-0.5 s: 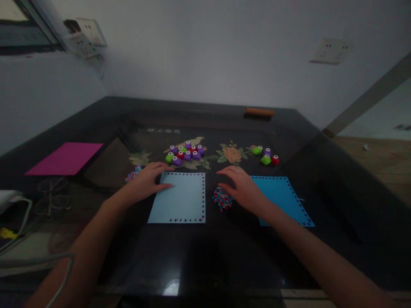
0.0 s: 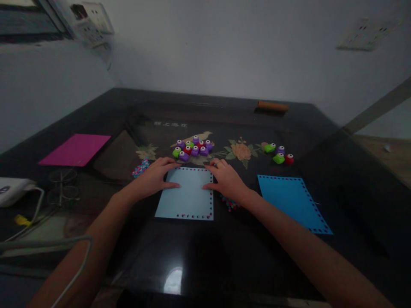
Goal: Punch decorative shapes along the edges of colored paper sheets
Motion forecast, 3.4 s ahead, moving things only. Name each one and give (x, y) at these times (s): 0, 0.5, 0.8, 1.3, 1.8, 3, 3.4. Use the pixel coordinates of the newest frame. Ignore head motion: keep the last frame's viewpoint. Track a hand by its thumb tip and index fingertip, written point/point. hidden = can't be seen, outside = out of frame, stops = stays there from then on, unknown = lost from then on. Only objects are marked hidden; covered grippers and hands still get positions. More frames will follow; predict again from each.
light blue punched paper sheet: (187, 193) (189, 191) (189, 191) (188, 187) (197, 172) (206, 166) (206, 168)
left hand: (181, 185)/(183, 167) (180, 185)/(181, 167) (181, 183)/(180, 169) (178, 172)/(173, 168) (183, 168)/(184, 169) (198, 194)/(197, 192) (199, 196)/(200, 190)
right hand: (204, 186)/(205, 167) (204, 185)/(204, 168) (204, 184)/(206, 169) (207, 177)/(209, 170) (217, 159)/(222, 162) (228, 150)/(231, 152) (227, 150)/(231, 151)

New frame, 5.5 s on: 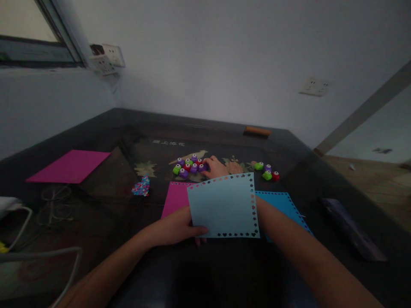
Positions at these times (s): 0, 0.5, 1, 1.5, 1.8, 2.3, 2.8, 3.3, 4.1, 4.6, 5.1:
light blue punched paper sheet: (225, 206) (222, 206) (214, 189) (208, 171) (203, 172) (206, 170) (211, 172) (212, 171) (216, 174) (215, 180) (215, 182)
purple craft punch: hidden hidden hidden (238, 204) (241, 195) (242, 199) (243, 204) (245, 207) stops
left hand: (208, 232)/(210, 228) (209, 231)/(210, 229) (218, 220)/(213, 224) (227, 203)/(219, 215) (221, 203)/(213, 217) (226, 203)/(217, 214) (229, 202)/(223, 213) (231, 204)/(226, 213) (231, 210)/(227, 215) (231, 211)/(228, 223) (231, 213)/(228, 226)

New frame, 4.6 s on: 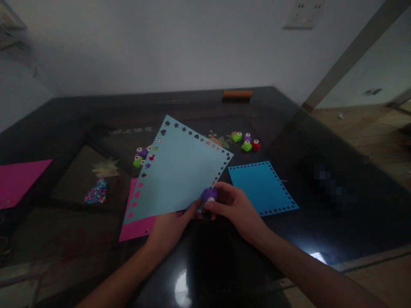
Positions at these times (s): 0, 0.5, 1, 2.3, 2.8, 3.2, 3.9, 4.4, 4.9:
light blue punched paper sheet: (177, 169) (178, 170) (179, 170) (181, 173) (180, 171) (182, 170) (175, 166) (165, 163) (167, 161)
purple craft punch: (210, 198) (210, 197) (211, 197) (212, 197) (211, 198) (210, 197) (207, 195) (212, 189) (217, 186)
left hand: (200, 200)/(198, 212) (199, 202)/(199, 216) (200, 202)/(199, 216) (201, 204)/(200, 217) (199, 203)/(200, 207) (195, 199)/(196, 204) (191, 195)/(191, 200) (186, 191)/(187, 200) (184, 190)/(186, 194)
right hand: (203, 207)/(205, 193) (203, 205)/(207, 195) (204, 205)/(207, 195) (205, 204)/(208, 196) (204, 203)/(205, 194) (204, 202)/(204, 193) (202, 202)/(201, 189) (215, 179)/(205, 185) (222, 173)/(208, 185)

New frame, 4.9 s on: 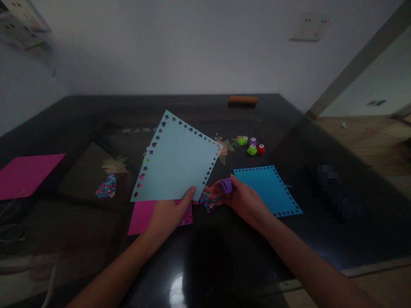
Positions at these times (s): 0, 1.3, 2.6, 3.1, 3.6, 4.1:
light blue punched paper sheet: (177, 160) (190, 158) (206, 166) (225, 182) (241, 191) (265, 182)
purple craft punch: (225, 186) (248, 147) (246, 146) stops
left hand: (192, 189)/(193, 194) (192, 184)/(189, 193) (200, 192)/(200, 192) (213, 206)/(208, 212) (221, 203)/(220, 200) (237, 186)/(244, 169)
right hand: (229, 174)/(215, 186) (241, 152)/(240, 144) (242, 149)/(244, 141) (250, 177)/(248, 180) (263, 185)/(265, 186) (284, 180)/(283, 175)

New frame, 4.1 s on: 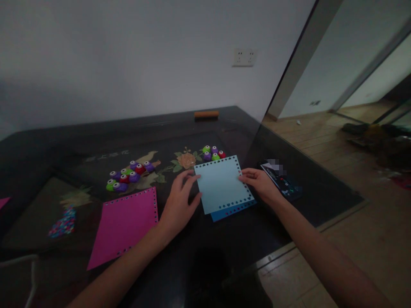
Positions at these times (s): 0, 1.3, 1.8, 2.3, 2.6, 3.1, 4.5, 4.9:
light blue punched paper sheet: (222, 184) (228, 190) (227, 192) (226, 192) stops
left hand: (198, 192)/(201, 176) (209, 211)/(212, 195) (209, 212)/(211, 194) (208, 212)/(211, 194) (208, 212)/(210, 194) (209, 211)/(211, 194) (204, 203)/(208, 187) (159, 199)/(166, 189)

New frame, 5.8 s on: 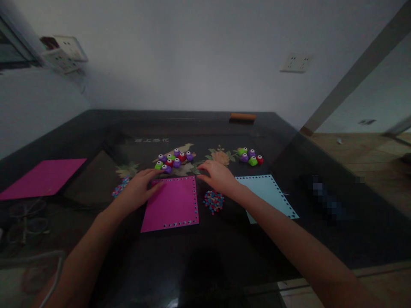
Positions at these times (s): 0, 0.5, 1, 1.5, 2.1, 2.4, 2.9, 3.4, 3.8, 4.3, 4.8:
pink punched paper sheet: (173, 204) (173, 204) (173, 202) (173, 201) (168, 197) (176, 189) (206, 193) (230, 174) (233, 176) stops
left hand: (165, 183)/(166, 173) (166, 194)/(166, 178) (166, 194)/(165, 181) (165, 192)/(164, 181) (160, 179)/(158, 174) (167, 182)/(169, 180) (189, 203)/(187, 210) (212, 188)/(206, 200) (215, 189)/(211, 202) (213, 189)/(209, 200) (211, 187)/(208, 198)
right hand: (198, 176)/(198, 171) (188, 193)/(189, 176) (189, 193)/(189, 177) (190, 192)/(189, 180) (190, 181)/(195, 180) (197, 172)/(205, 172) (225, 180)/(231, 181) (238, 186)/(233, 187) (236, 190)/(232, 188) (234, 193)/(233, 195) (233, 194)/(233, 195)

